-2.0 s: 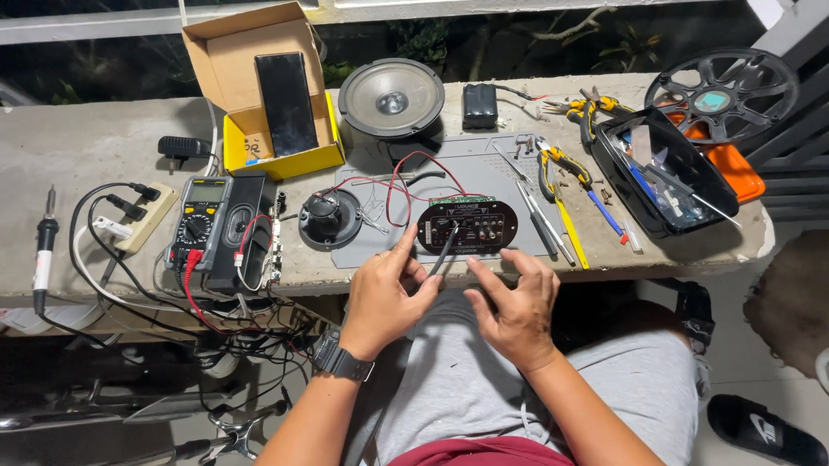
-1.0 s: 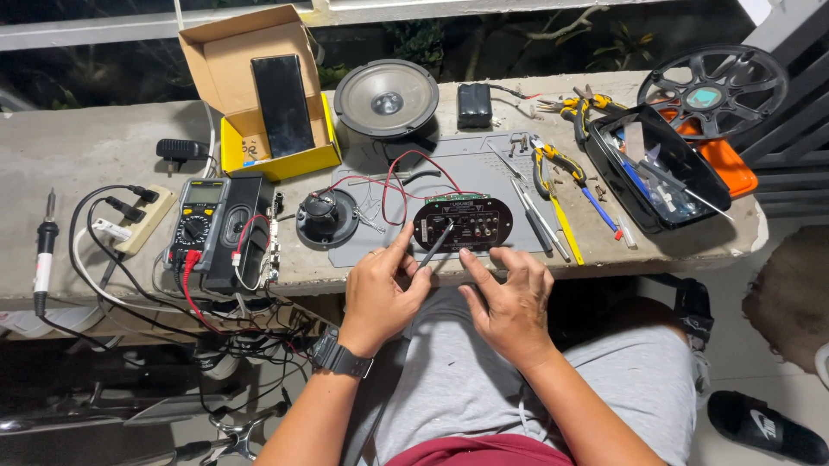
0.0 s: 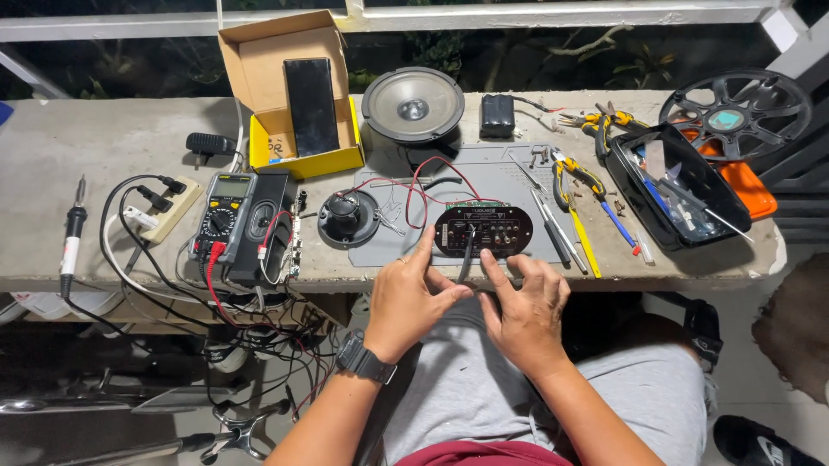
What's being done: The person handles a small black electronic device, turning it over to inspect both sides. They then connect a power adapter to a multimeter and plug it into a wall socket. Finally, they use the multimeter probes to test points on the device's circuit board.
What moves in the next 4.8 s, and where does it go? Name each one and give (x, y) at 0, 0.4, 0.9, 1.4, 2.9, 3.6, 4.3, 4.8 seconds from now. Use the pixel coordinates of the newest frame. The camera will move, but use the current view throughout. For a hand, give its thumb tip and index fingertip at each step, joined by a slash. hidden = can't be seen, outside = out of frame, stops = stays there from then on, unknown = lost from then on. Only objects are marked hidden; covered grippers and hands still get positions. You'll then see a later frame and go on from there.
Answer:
left hand: (468, 294)/(432, 226) (480, 298)/(432, 229) stops
right hand: (484, 295)/(482, 255) (485, 294)/(482, 255) (486, 297)/(482, 255) (489, 296)/(484, 255) (498, 312)/(495, 269) (497, 312)/(495, 270) (496, 311)/(495, 269) (494, 316)/(480, 272)

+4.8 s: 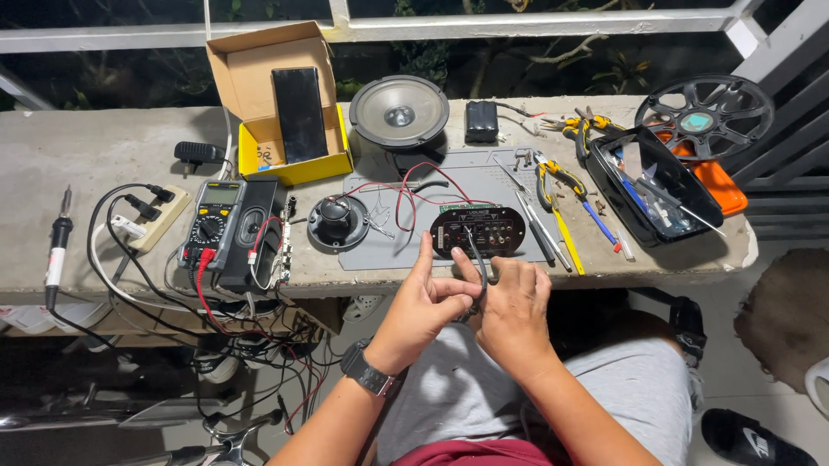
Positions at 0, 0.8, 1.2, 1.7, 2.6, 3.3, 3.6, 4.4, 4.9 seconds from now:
left hand: (468, 302)/(422, 238) (463, 299)/(426, 236) (463, 299)/(425, 236) (462, 298)/(426, 235) (461, 298)/(427, 235) (460, 297)/(429, 236) (459, 298)/(428, 234) (456, 289)/(434, 233) (437, 267)/(433, 233)
right hand: (482, 317)/(467, 274) (470, 317)/(469, 282) (472, 313)/(468, 282) (472, 314)/(462, 258) (472, 317)/(460, 253) (472, 307)/(457, 244) (472, 305)/(459, 245) (467, 310)/(458, 248) (464, 305)/(461, 246)

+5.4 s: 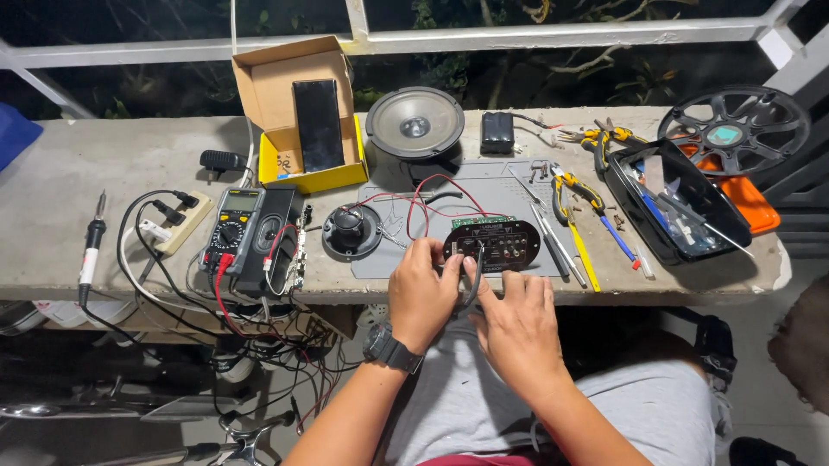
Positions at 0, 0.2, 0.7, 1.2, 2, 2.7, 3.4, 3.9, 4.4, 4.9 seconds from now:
left hand: (456, 258)/(442, 255) (457, 257)/(442, 256) (423, 285)/(419, 283) (376, 323)/(351, 354) (387, 349)/(400, 329) (388, 310)/(396, 314) (448, 242)/(448, 224) (452, 246)/(447, 225) stops
right hand: (473, 318)/(469, 263) (474, 317)/(467, 261) (477, 329)/(481, 286) (438, 370)/(423, 345) (418, 367)/(401, 336) (510, 326)/(500, 320) (530, 272)/(541, 243) (527, 275)/(540, 245) (528, 274)/(542, 244) (521, 276)/(534, 250)

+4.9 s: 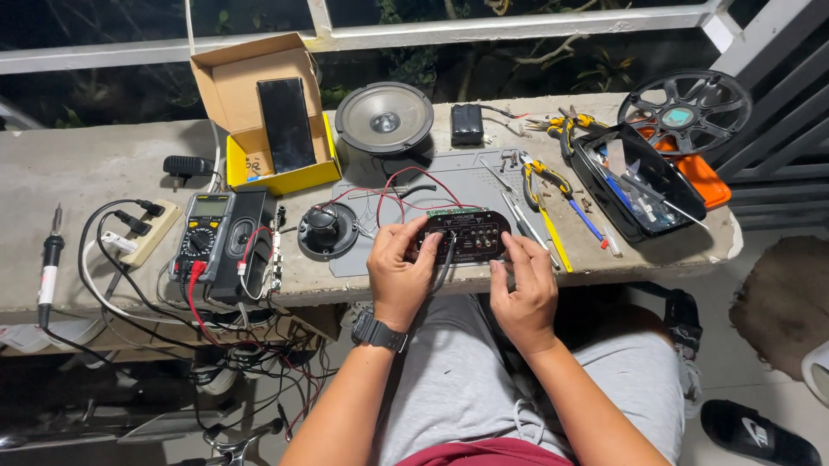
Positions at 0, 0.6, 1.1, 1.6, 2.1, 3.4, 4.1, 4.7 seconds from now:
left hand: (435, 235)/(424, 217) (434, 236)/(423, 217) (432, 236)/(424, 218) (437, 236)/(423, 218) (440, 235)/(425, 219) (405, 239)/(416, 218) (403, 238)/(405, 223) (399, 235)/(407, 221)

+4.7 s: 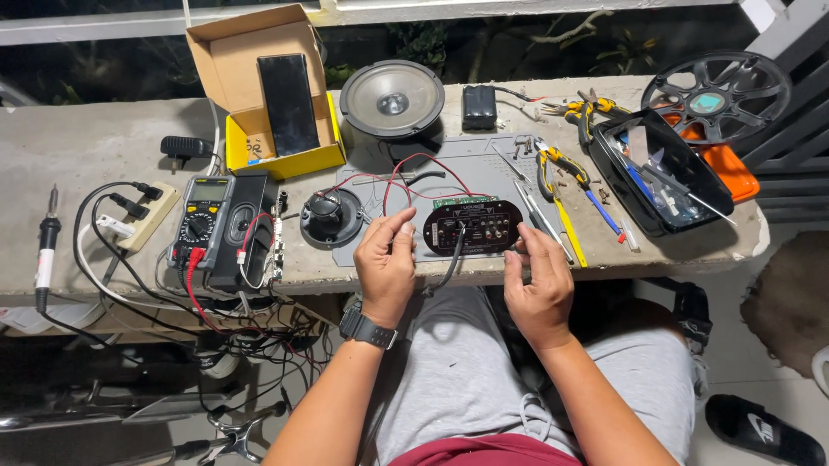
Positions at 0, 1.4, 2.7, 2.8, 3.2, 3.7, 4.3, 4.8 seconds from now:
black oval amplifier module with green circuit board: (473, 227) (474, 226) (481, 241) (480, 238) (479, 231) (478, 225) (489, 229) (496, 224)
left hand: (406, 224)/(415, 210) (423, 228)/(423, 214) (424, 265)/(433, 262) (424, 261)/(433, 259) (426, 252)/(424, 250) (424, 249)/(422, 246) (421, 253)/(420, 250) (308, 242)/(303, 229)
right hand: (512, 251)/(521, 226) (514, 251)/(524, 226) (532, 254)/(526, 244) (531, 253)/(526, 241) (529, 247)/(527, 236) (528, 244)/(530, 232) (532, 245)/(531, 233) (527, 240)/(534, 235)

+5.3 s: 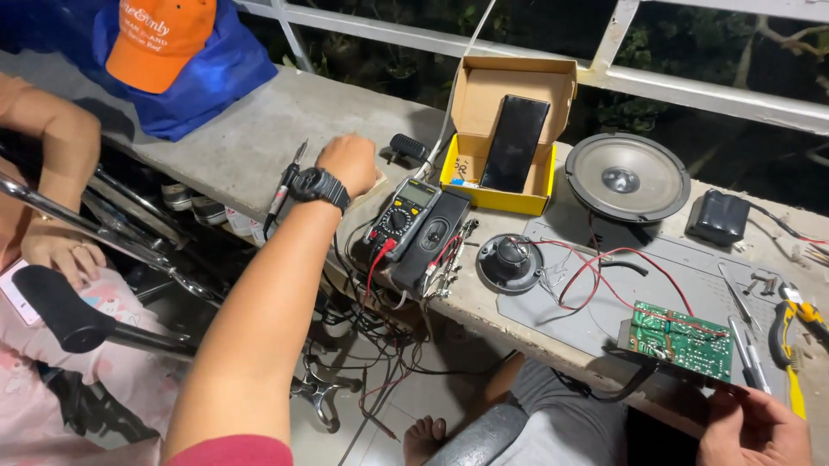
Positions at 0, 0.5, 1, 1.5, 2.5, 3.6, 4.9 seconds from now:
left hand: (378, 171)/(365, 165) (365, 173)/(370, 178) (371, 159)/(360, 162) (390, 267)/(378, 239) (550, 420)/(545, 389) (636, 381)/(630, 334) (638, 383)/(619, 315)
right hand: (724, 389)/(741, 392) (729, 390)/(738, 385) (730, 400)/(740, 389) (728, 400)/(736, 393) (732, 397)/(739, 390) (742, 398)/(752, 374) (750, 397)/(754, 378)

